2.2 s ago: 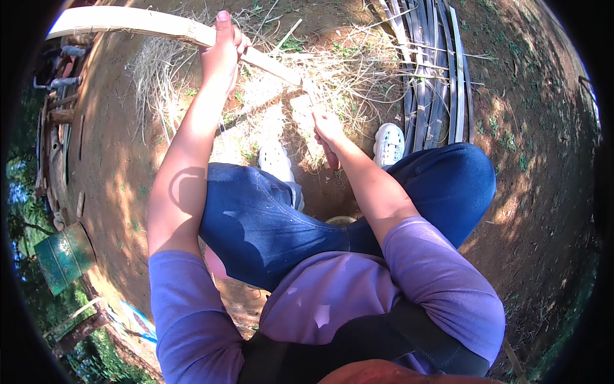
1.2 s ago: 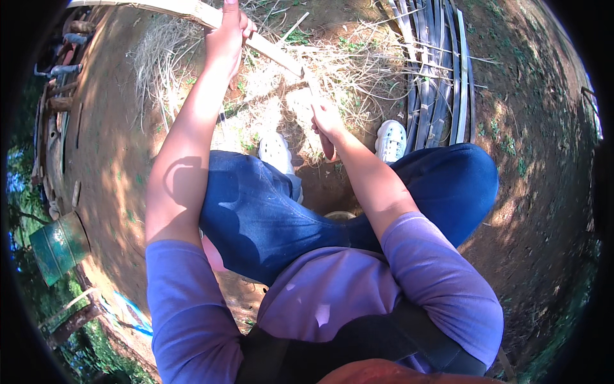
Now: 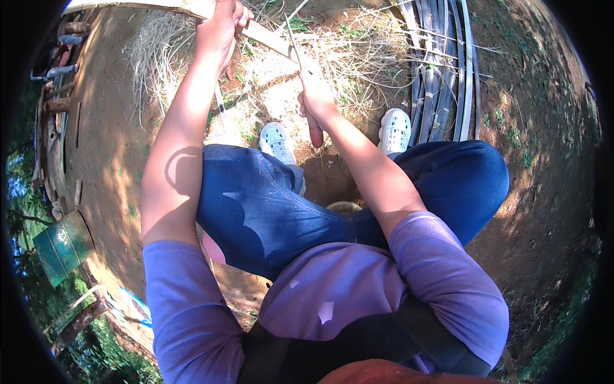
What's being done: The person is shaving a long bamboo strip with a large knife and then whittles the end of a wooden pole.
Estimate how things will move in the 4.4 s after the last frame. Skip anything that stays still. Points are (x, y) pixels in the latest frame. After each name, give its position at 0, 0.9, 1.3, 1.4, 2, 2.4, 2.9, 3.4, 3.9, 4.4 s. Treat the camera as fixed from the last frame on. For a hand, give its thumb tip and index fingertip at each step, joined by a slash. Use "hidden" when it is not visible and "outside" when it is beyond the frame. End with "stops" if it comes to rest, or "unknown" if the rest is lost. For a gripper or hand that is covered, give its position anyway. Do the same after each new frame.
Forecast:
long bamboo strip: (182, 5) (174, 4) (179, 4) (184, 4) (180, 6) (182, 0) (159, 14) (155, 14) outside (165, 8)
large knife with wooden handle: (300, 65) (297, 71) (293, 61) (301, 62) (331, 98) (316, 90) (302, 78) (279, 67) (296, 70) (309, 78)
left hand: outside/(231, 15) outside/(223, 15) outside/(228, 16) outside/(229, 17) outside/(234, 17) outside/(225, 7) outside/(208, 18) outside/(211, 17) outside/(221, 12) outside/(220, 10)
right hand: (307, 76)/(302, 91) (306, 82)/(302, 92) (300, 72)/(296, 86) (307, 76)/(301, 88) (322, 92)/(318, 105) (315, 89)/(310, 101) (300, 85)/(297, 98) (290, 77)/(289, 95) (294, 81)/(292, 87) (302, 87)/(299, 92)

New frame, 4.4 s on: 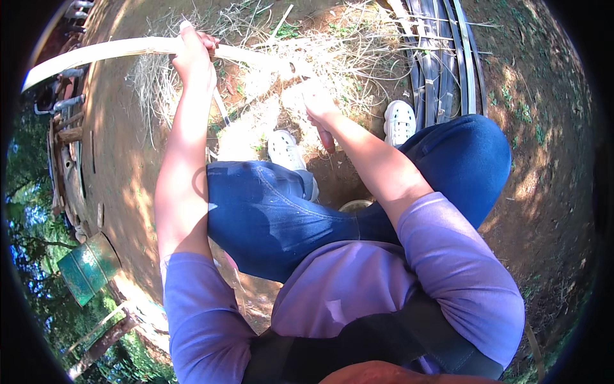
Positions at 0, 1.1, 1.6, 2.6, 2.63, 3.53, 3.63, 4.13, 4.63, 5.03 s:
long bamboo strip: (148, 45) (146, 45) (150, 42) (151, 45) (148, 49) (149, 45) (160, 39) (151, 47) (159, 39) (156, 39)
large knife with wooden handle: (301, 84) (294, 84) (322, 98) (305, 85) (296, 82) (299, 88) (329, 99) (284, 80) (326, 99) (323, 96)
left hand: (187, 24)/(199, 38) (185, 24)/(201, 38) (188, 22)/(198, 39) (192, 21)/(201, 42) (188, 25)/(198, 46) (186, 21)/(195, 43) (198, 16)/(208, 38) (196, 24)/(198, 35) (209, 20)/(207, 29) (204, 17)/(208, 26)
right hand: (297, 94)/(295, 100) (304, 93)/(303, 102) (318, 97)/(318, 108) (297, 90)/(292, 100) (294, 90)/(288, 101) (304, 97)/(304, 104) (330, 100)/(328, 113) (288, 92)/(288, 101) (319, 97)/(315, 111) (320, 98)/(321, 112)

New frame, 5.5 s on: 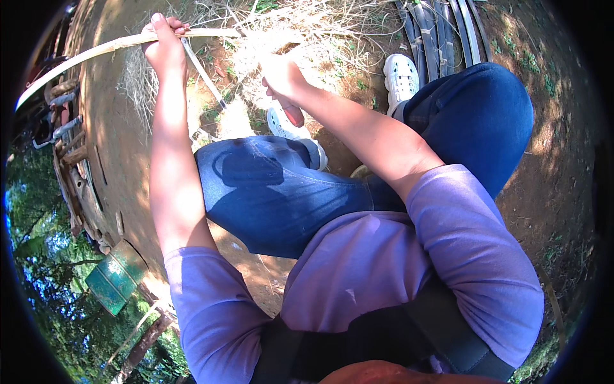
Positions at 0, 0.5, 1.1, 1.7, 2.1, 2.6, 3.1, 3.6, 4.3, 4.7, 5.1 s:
large knife with wooden handle: (257, 53) (231, 48) (297, 58) (266, 51) (267, 53) (311, 64) (308, 60) (286, 58) (262, 53) (252, 47) (262, 47)
left hand: (160, 17)/(166, 23) (152, 18)/(163, 24) (167, 6)/(171, 16) (155, 8)/(166, 18) (156, 8)/(164, 17) (155, 7)/(167, 15) (155, 9)/(169, 17) (151, 17)/(165, 24) (162, 20)/(151, 28) (161, 24)/(156, 28) (170, 12)/(155, 20)
right hand: (262, 63)/(260, 72) (249, 63)/(245, 64) (294, 57)/(296, 66) (273, 56)/(277, 70) (274, 59)/(276, 68) (304, 63)/(309, 73) (309, 67)/(311, 80) (288, 63)/(293, 74) (268, 62)/(272, 75) (255, 60)/(255, 68) (261, 60)/(262, 72)

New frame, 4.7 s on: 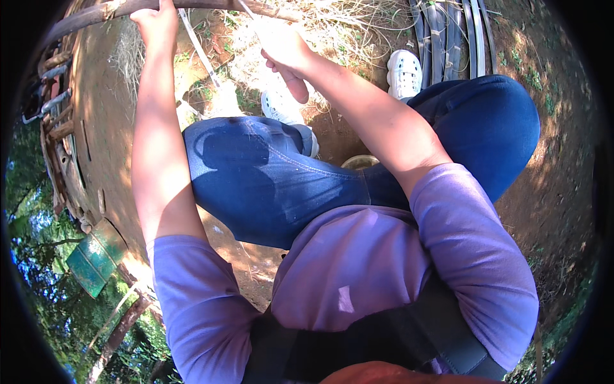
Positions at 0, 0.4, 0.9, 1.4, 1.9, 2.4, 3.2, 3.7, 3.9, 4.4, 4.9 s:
long bamboo strip: (111, 10) (115, 3) (91, 8) outside outside outside outside outside outside outside outside
large knife with wooden handle: (257, 23) (267, 25) (269, 30) (270, 27) (287, 31) (314, 46) (265, 27) (279, 31) (307, 41) (299, 38) (282, 33)
right hand: (259, 37)/(258, 46) (265, 38)/(264, 50) (273, 45)/(278, 48) (269, 35)/(273, 51) (291, 34)/(292, 53) (310, 38)/(308, 53) (273, 38)/(273, 46) (275, 40)/(278, 48) (307, 39)/(306, 51) (294, 32)/(295, 49) (277, 34)/(279, 50)

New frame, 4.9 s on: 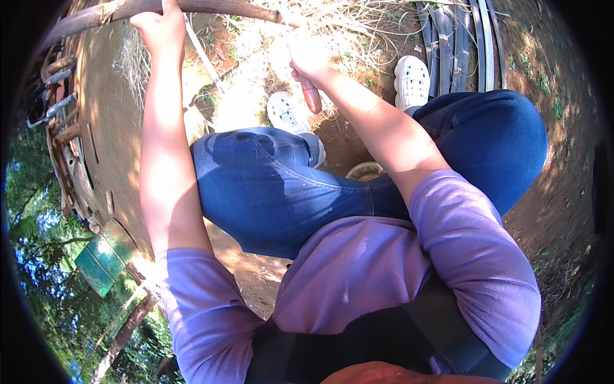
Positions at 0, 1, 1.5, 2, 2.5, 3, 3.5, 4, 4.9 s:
long bamboo strip: (107, 12) (65, 91) (64, 96) (63, 100) (82, 77) (74, 89) (86, 77) (96, 67) (104, 62)
large knife with wooden handle: (289, 40) outside outside (202, 54) (206, 70) (195, 79) (198, 77) (230, 72) (223, 64)
right hand: (284, 42)/(286, 58) (283, 6)/outside (361, 19)/(385, 22) (253, 122)/(262, 105) (264, 132)/(273, 120) (261, 136)/(272, 129) (272, 123)/(274, 109) (283, 130)/(293, 121) (285, 106)/(283, 91)

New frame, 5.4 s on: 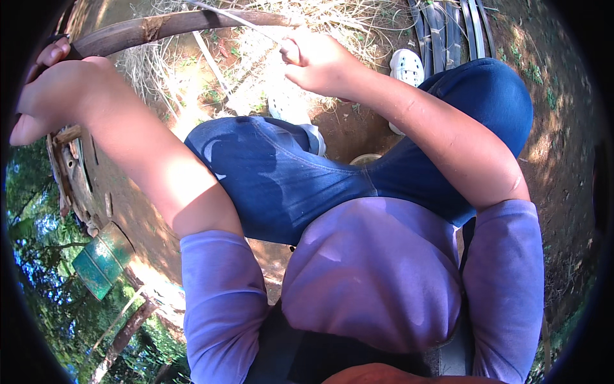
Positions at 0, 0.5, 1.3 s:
long bamboo strip: (128, 39) (127, 50) (121, 61)
large knife with wooden handle: (266, 34) (341, 55) (266, 46)
right hand: (291, 64)/(292, 53) (345, 74)/(348, 78) (283, 72)/(286, 71)

